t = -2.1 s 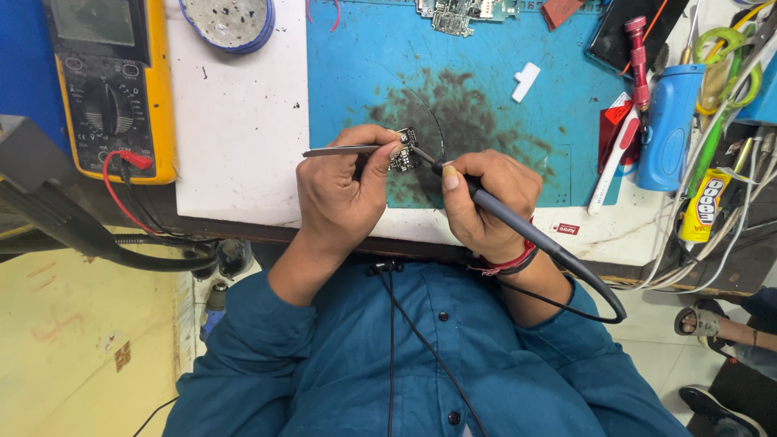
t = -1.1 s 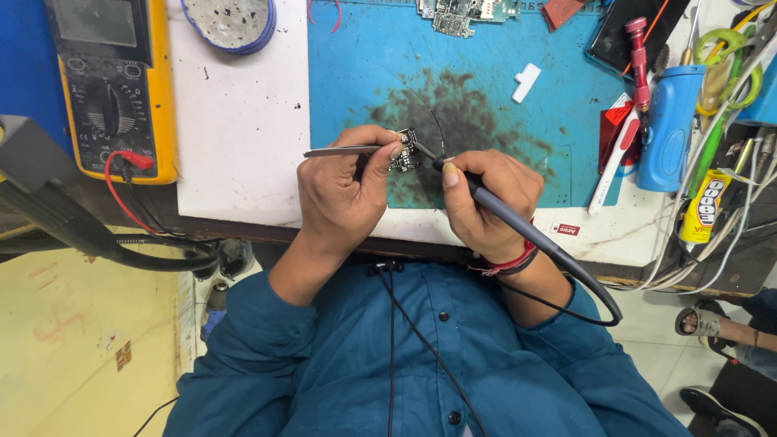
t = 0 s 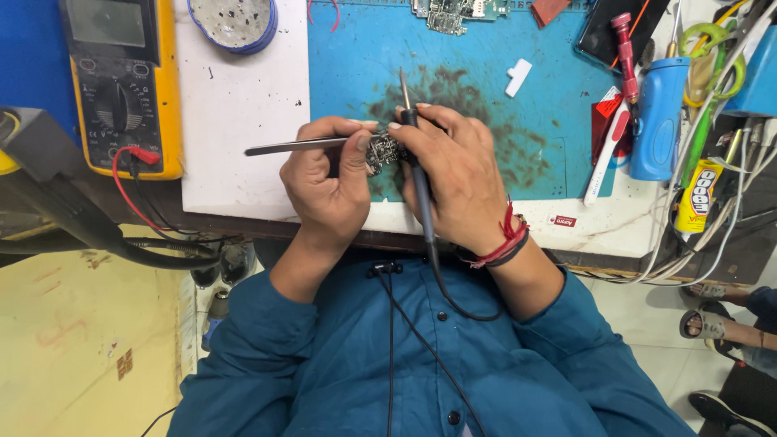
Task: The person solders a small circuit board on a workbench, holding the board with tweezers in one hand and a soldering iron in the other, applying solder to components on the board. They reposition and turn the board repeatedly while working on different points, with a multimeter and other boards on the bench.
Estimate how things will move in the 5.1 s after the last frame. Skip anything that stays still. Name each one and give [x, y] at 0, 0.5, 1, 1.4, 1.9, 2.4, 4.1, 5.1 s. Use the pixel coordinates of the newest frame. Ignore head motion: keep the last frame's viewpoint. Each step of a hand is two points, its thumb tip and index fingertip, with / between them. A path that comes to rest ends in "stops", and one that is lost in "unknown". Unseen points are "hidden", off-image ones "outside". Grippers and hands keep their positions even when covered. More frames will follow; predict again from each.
small black circuit board: [384, 151] [393, 129] stops
metal tweezers: [310, 144] [306, 145] [352, 146] [359, 150] [359, 147] [353, 146] stops
grey soldering iron: [419, 174] [453, 173] [510, 215] stops
left hand: [364, 134]/[356, 125] [361, 137]/[352, 126] [399, 146]/[393, 142] [402, 150]/[394, 147] [402, 147]/[394, 145] stops
right hand: [410, 170]/[397, 126] [416, 156]/[449, 110] [462, 179]/[467, 180] [449, 178]/[453, 181] stops

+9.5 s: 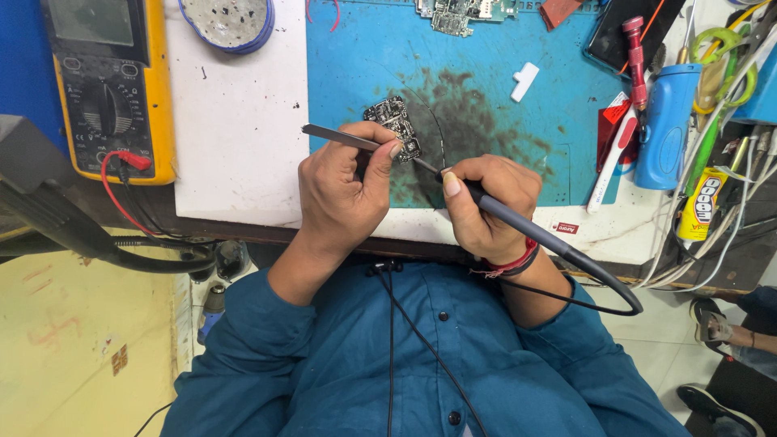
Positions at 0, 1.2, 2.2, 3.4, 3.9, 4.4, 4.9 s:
metal tweezers: [351, 140] [351, 141] [350, 141] [366, 155] stops
left hand: [397, 140]/[389, 137] [398, 141]/[389, 138] [398, 140]/[388, 138] [409, 152]/[400, 145] [411, 153]/[403, 147] [405, 150]/[398, 145] [405, 149]/[398, 146]

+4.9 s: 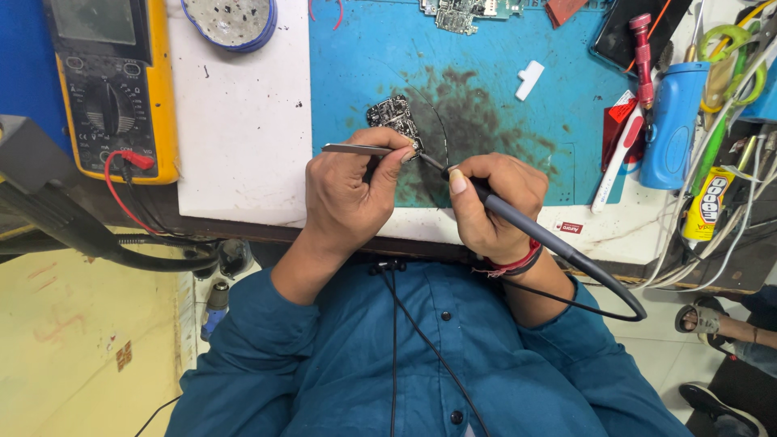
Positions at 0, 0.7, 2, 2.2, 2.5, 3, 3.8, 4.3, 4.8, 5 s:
metal tweezers: [365, 149] [365, 150] [308, 138] [308, 131] [333, 131] [361, 148] stops
grey soldering iron: [507, 211] [508, 211] [430, 166] [437, 166] [488, 160] [522, 201] stops
left hand: [408, 147]/[400, 144] [410, 147]/[402, 144] [359, 126]/[347, 110] [363, 122]/[351, 106] [386, 127]/[377, 115] [407, 144]/[401, 136] stops
right hand: [455, 171]/[461, 176] [456, 171]/[462, 176] [394, 151]/[422, 99] [405, 151]/[422, 105] [457, 139]/[486, 103] [469, 161]/[473, 165] [462, 163]/[470, 169] stops

